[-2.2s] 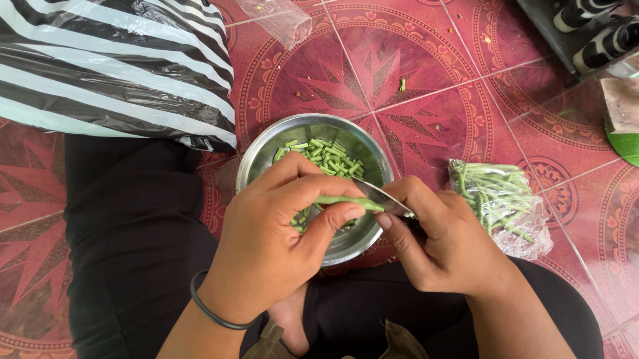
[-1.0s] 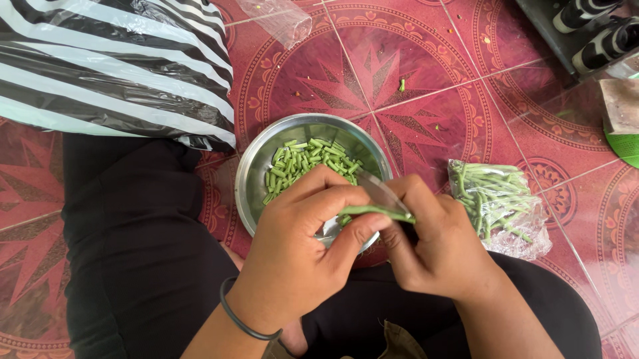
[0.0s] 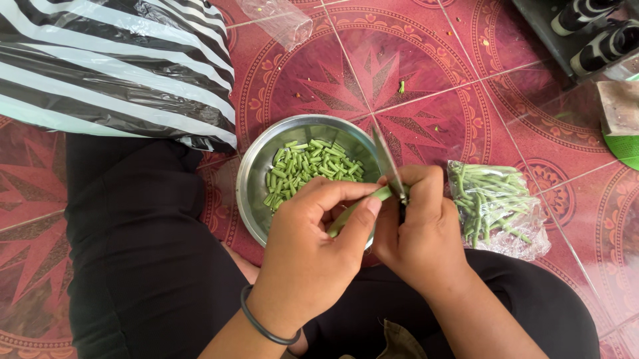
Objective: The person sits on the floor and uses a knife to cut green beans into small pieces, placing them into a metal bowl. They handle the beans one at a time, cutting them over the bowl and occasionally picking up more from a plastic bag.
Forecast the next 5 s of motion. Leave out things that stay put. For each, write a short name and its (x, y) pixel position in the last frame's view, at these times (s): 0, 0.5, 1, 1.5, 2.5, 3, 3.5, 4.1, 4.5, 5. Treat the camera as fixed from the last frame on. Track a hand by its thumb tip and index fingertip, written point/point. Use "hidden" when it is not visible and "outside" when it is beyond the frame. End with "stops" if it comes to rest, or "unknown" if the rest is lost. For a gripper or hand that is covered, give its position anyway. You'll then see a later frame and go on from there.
kitchen knife: (398, 189) (407, 204) (404, 209) (418, 193) (404, 182) (400, 206) (403, 216) (408, 203) (386, 202) (396, 195)
small bunch of long green beans: (359, 206) (348, 196) (367, 208) (345, 187) (364, 201) (344, 199) (356, 213) (369, 204) (362, 192) (379, 205)
left hand: (376, 204)/(377, 191) (362, 200)/(360, 190) (382, 214)/(372, 201) (351, 194)/(349, 173) (384, 202)/(379, 185) (362, 207)/(360, 187) (376, 226)/(365, 213) (360, 218)/(360, 193) (366, 207)/(356, 196) (385, 216)/(374, 198)
right hand: (382, 192)/(399, 175) (384, 209)/(394, 182) (386, 217)/(396, 191) (391, 190)/(410, 155) (383, 194)/(407, 168) (383, 217)/(383, 212) (389, 226)/(383, 218) (386, 215)/(388, 207) (378, 206)/(374, 163) (382, 210)/(399, 180)

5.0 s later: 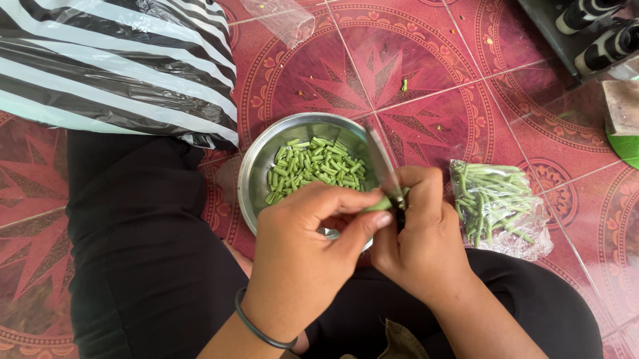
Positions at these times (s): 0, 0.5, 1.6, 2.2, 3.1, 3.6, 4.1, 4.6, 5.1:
kitchen knife: (396, 194) (402, 208) (392, 222) (381, 210) (431, 173) (423, 169) (418, 168) (420, 171) (410, 174)
small bunch of long green beans: (379, 204) (363, 200) (384, 223) (359, 198) hidden hidden hidden hidden hidden
pile of cut green bean pieces: (315, 171) (315, 171) (315, 171) (315, 171) (315, 171) (317, 180) (335, 187) (333, 186) (325, 190)
left hand: (386, 215)/(374, 197) (366, 209)/(362, 188) (381, 227)/(353, 180) (360, 203)/(328, 185) (322, 174)/(313, 158) (354, 199)/(316, 149) (347, 211)/(343, 184) (366, 224)/(370, 177) (328, 198)/(341, 183)
right hand: (383, 209)/(399, 179) (385, 210)/(384, 190) (382, 232)/(389, 208) (374, 213)/(367, 169) (403, 172)/(415, 137) (400, 175)/(400, 153) (404, 180)/(397, 159) (407, 184)/(399, 163) (401, 184)/(399, 168)

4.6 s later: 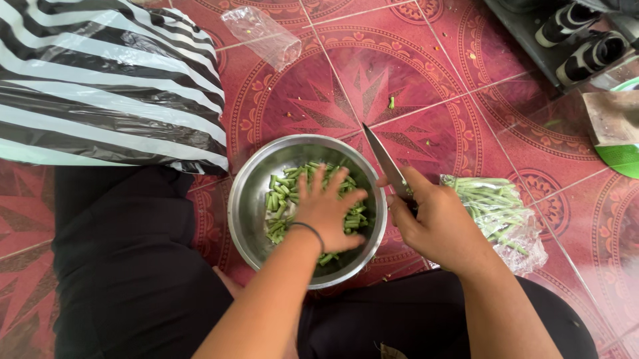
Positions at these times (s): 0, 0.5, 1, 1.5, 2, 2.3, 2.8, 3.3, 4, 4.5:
kitchen knife: (403, 187) (394, 190) (481, 158) (483, 175) (453, 152) (387, 181) (373, 188) (374, 194) (370, 195) (364, 192)
green bean length: hidden hidden hidden hidden (303, 199) (337, 198) (334, 193) (326, 196) (331, 199) (341, 201)
clear plastic bag of green beans: (493, 218) (493, 218) (490, 219) (462, 215) (416, 188) (426, 179) stops
pile of cut green bean pieces: (316, 208) (309, 211) (310, 232) stops
left hand: (356, 240)/(358, 192) (319, 214)/(331, 198) (288, 194)/(285, 184) (277, 234)/(265, 221) (298, 216)/(299, 193) (337, 216)/(334, 191) (331, 203)/(326, 186) (331, 203)/(327, 187) (338, 205)/(332, 195) (349, 207)/(339, 195)
right hand: (391, 201)/(383, 180) (386, 201)/(384, 184) (464, 191)/(479, 168) (461, 195)/(478, 196) (429, 151)/(433, 152) (350, 193)/(350, 198) (363, 202)/(358, 208) (366, 208)/(378, 218) (360, 213)/(367, 219) (354, 210)/(366, 216)

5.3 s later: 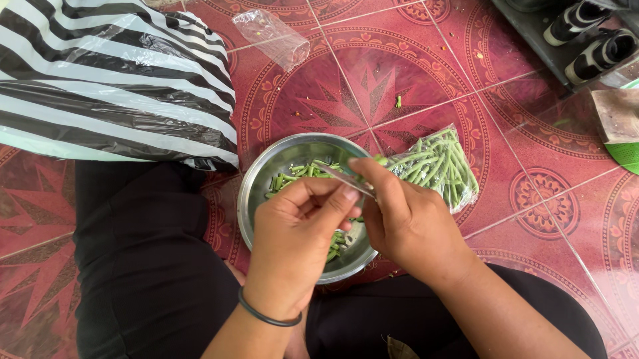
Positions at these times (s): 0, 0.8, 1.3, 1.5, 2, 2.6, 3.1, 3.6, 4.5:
kitchen knife: (366, 190) (387, 184) (375, 198) (378, 200) (380, 203) (376, 210) (392, 177) (370, 189) (372, 193)
green bean length: (359, 175) (361, 192) (344, 189) (343, 193) (346, 199) (363, 212) hidden hidden hidden
left hand: (347, 193)/(351, 189) (358, 202)/(360, 185) (340, 199)/(338, 182) (339, 201)/(338, 186) (348, 206)/(344, 194) (363, 217)/(330, 168) (336, 187)/(311, 176) (314, 212)/(310, 209) (338, 197)/(338, 187)
right hand: (372, 198)/(361, 158) (372, 190)/(383, 159) (364, 208)/(358, 184) (366, 209)/(360, 183) (368, 212)/(363, 186) (371, 226)/(369, 201) (380, 189)/(376, 170) (364, 206)/(361, 185) (362, 207)/(362, 196)

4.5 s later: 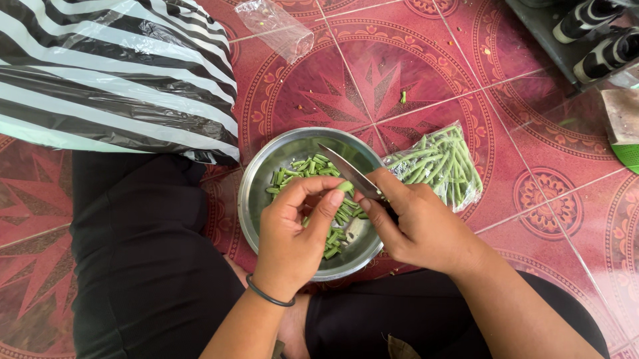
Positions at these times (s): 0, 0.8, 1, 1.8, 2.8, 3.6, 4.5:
kitchen knife: (375, 192) (391, 191) (382, 186) (383, 190) (386, 202) (393, 189) (389, 191)
green bean length: (337, 190) (347, 193) (343, 183) (331, 188) (347, 204) (344, 177) (350, 195)
left hand: (341, 196)/(341, 185) (348, 203)/(346, 187) (347, 197)/(338, 183) (345, 193)/(342, 175) (361, 207)/(354, 197) (344, 195)/(339, 182) (358, 206)/(351, 189)
right hand: (365, 207)/(366, 195) (375, 205)/(373, 197) (374, 197)/(372, 154) (370, 202)/(371, 176) (378, 219)/(366, 195) (379, 193)/(387, 149) (375, 202)/(378, 167)

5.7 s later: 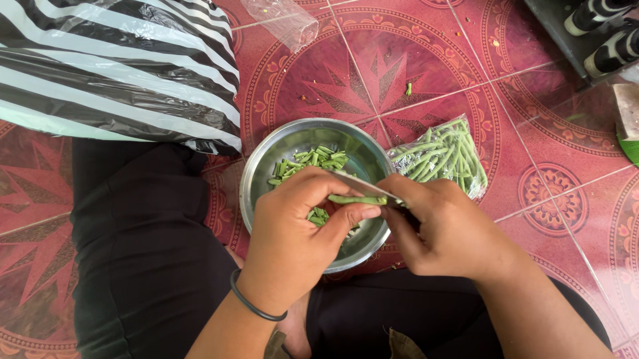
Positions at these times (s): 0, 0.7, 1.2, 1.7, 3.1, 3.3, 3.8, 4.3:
kitchen knife: (392, 199) (400, 187) (374, 189) (394, 182) (393, 169) (418, 163) (414, 169) (407, 171)
green bean length: (356, 199) (371, 189) (366, 173) (364, 181) (345, 179) hidden hidden hidden
pile of cut green bean pieces: (316, 194) (316, 194) (316, 194) (316, 194) (316, 194) (316, 194) (338, 189) (340, 191)
left hand: (370, 208)/(360, 193) (357, 197)/(354, 182) (350, 186)/(355, 186) (360, 190)/(362, 175) (348, 192)/(331, 167) (330, 222)/(304, 151) (358, 224)/(328, 163) (351, 170)/(345, 159)
right hand: (391, 216)/(378, 200) (383, 205)/(377, 191) (382, 202)/(365, 152) (378, 192)/(389, 152) (388, 190)/(381, 160) (402, 175)/(415, 150) (401, 183)/(415, 164) (401, 183)/(403, 160)

